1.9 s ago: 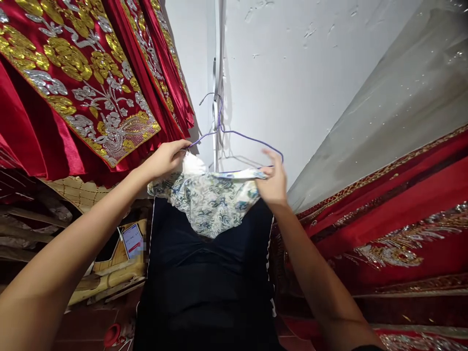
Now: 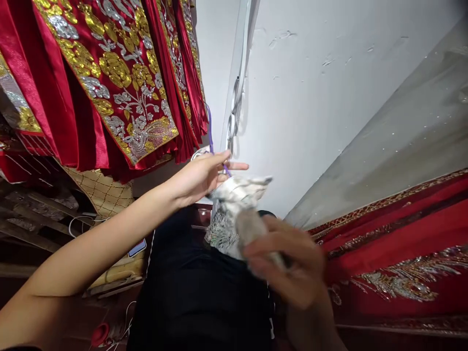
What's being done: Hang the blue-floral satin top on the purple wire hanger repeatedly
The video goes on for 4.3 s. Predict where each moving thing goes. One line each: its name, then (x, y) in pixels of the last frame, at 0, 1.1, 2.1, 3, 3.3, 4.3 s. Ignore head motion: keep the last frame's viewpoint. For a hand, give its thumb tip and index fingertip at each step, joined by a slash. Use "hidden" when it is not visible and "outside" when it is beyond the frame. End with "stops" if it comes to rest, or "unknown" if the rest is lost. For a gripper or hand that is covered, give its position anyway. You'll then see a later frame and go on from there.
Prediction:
blue-floral satin top: (234, 213) (218, 185) (210, 187) (221, 183) (214, 186) (212, 188)
purple wire hanger: (219, 162) (220, 137) (233, 159) stops
left hand: (234, 148)/(237, 160) (196, 167)/(179, 153) (208, 204)/(208, 211) (215, 212)/(213, 214) (222, 215)/(219, 217) unknown

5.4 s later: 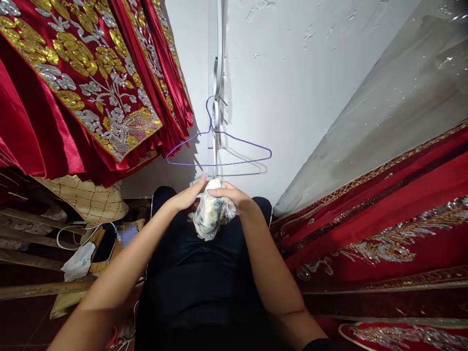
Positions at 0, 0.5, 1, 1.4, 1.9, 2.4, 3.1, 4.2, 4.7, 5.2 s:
blue-floral satin top: (211, 211) (202, 205) (212, 200) (208, 201) (222, 188) (217, 173) (203, 267) (223, 182) (216, 190) (199, 184)
purple wire hanger: (216, 145) (216, 145) (216, 145) (217, 151) (212, 143) (203, 122) (208, 199) (236, 140) (218, 149) (218, 149)
left hand: (208, 178)/(217, 191) (175, 206)/(165, 208) (165, 177)/(170, 172) (180, 151)/(186, 146) (177, 144)/(180, 141) (177, 136)/(177, 136) (227, 181)/(220, 185) (173, 153)/(173, 149) (185, 189)/(186, 186) (186, 196)/(190, 193)
right hand: (209, 190)/(207, 190) (227, 165)/(222, 159) (241, 172)/(246, 178) (248, 173)/(248, 158) (252, 142)/(245, 153) (275, 114)/(248, 127) (223, 174)/(218, 172) (287, 151)/(278, 158) unknown

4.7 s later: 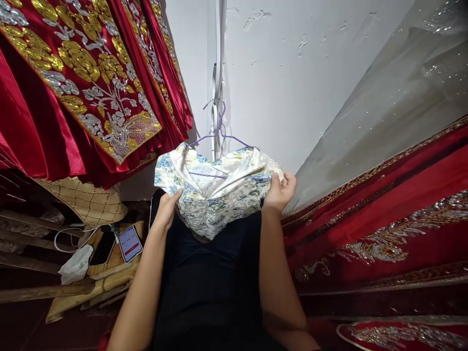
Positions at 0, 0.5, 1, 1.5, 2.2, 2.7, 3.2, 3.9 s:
blue-floral satin top: (215, 192) (199, 185) (217, 182) (208, 181) (216, 176) (225, 176) (233, 185) (218, 221)
left hand: (185, 190)/(186, 188) (186, 198)/(190, 195) (204, 213)/(201, 206) (215, 213)/(215, 215) (183, 141)/(185, 143) (195, 193)/(193, 197) (210, 191)/(209, 194) (219, 193)/(218, 209)

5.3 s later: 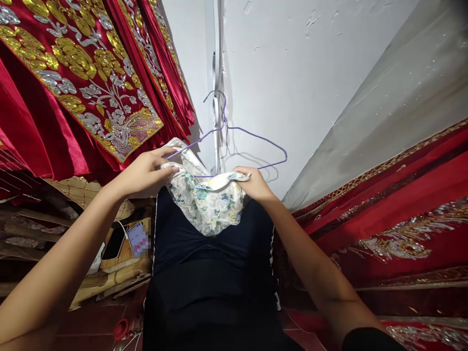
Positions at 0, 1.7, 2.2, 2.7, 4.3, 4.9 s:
blue-floral satin top: (208, 200) (223, 177) (202, 224) (184, 196) (213, 178) (213, 182)
purple wire hanger: (225, 146) (221, 131) (192, 157) (162, 161) (208, 134) (210, 145)
left hand: (179, 171)/(175, 178) (179, 134)/(182, 134) (200, 141)/(210, 157) (155, 141)/(155, 143) (179, 172)/(178, 153) (193, 181)/(190, 179)
right hand: (233, 181)/(229, 181) (282, 149)/(275, 152) (227, 238)/(210, 210) (231, 158)/(227, 169) (290, 127)/(278, 140) (259, 178)/(256, 183)

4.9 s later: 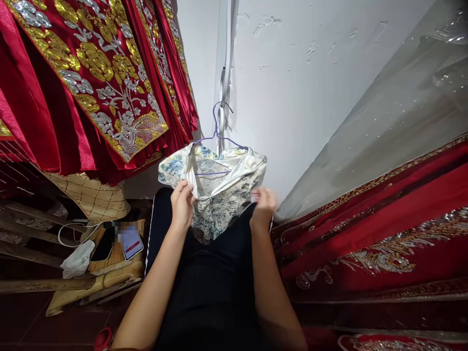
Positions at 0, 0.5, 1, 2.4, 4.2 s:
blue-floral satin top: (214, 187) (209, 185) (218, 179) (219, 184) (203, 206)
left hand: (194, 185)/(192, 183) (203, 203)/(203, 195) (209, 207)/(211, 208) (180, 188)/(177, 192) (171, 193)/(165, 197)
right hand: (258, 186)/(254, 191) (209, 199)/(210, 212) (213, 191)/(214, 200) (211, 197)/(211, 204) (233, 179)/(227, 180)

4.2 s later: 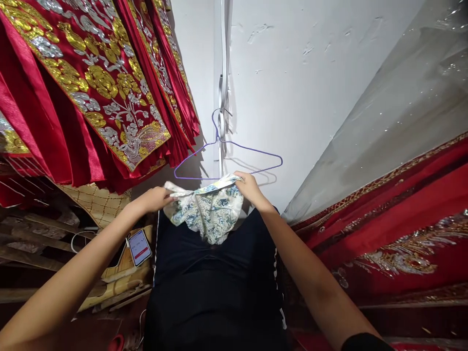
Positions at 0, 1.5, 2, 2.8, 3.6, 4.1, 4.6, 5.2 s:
blue-floral satin top: (208, 211) (225, 197) (224, 181) (190, 209) (222, 191) (223, 189) (221, 184) (223, 180)
purple wire hanger: (223, 157) (218, 153) (201, 139) (179, 182) (225, 146) stops
left hand: (177, 199)/(171, 203) (190, 151)/(193, 156) (179, 145)/(180, 144) (176, 174)/(179, 173) (215, 187)/(209, 190) (218, 206)/(214, 214) (216, 208)/(215, 215) (230, 214)/(231, 216)
right hand: (237, 183)/(231, 184) (252, 169)/(241, 165) (274, 138)/(261, 138) (242, 182)/(237, 182) (280, 162)/(270, 164) (266, 193)/(271, 189) (220, 212)/(219, 218) (233, 169)/(231, 175)

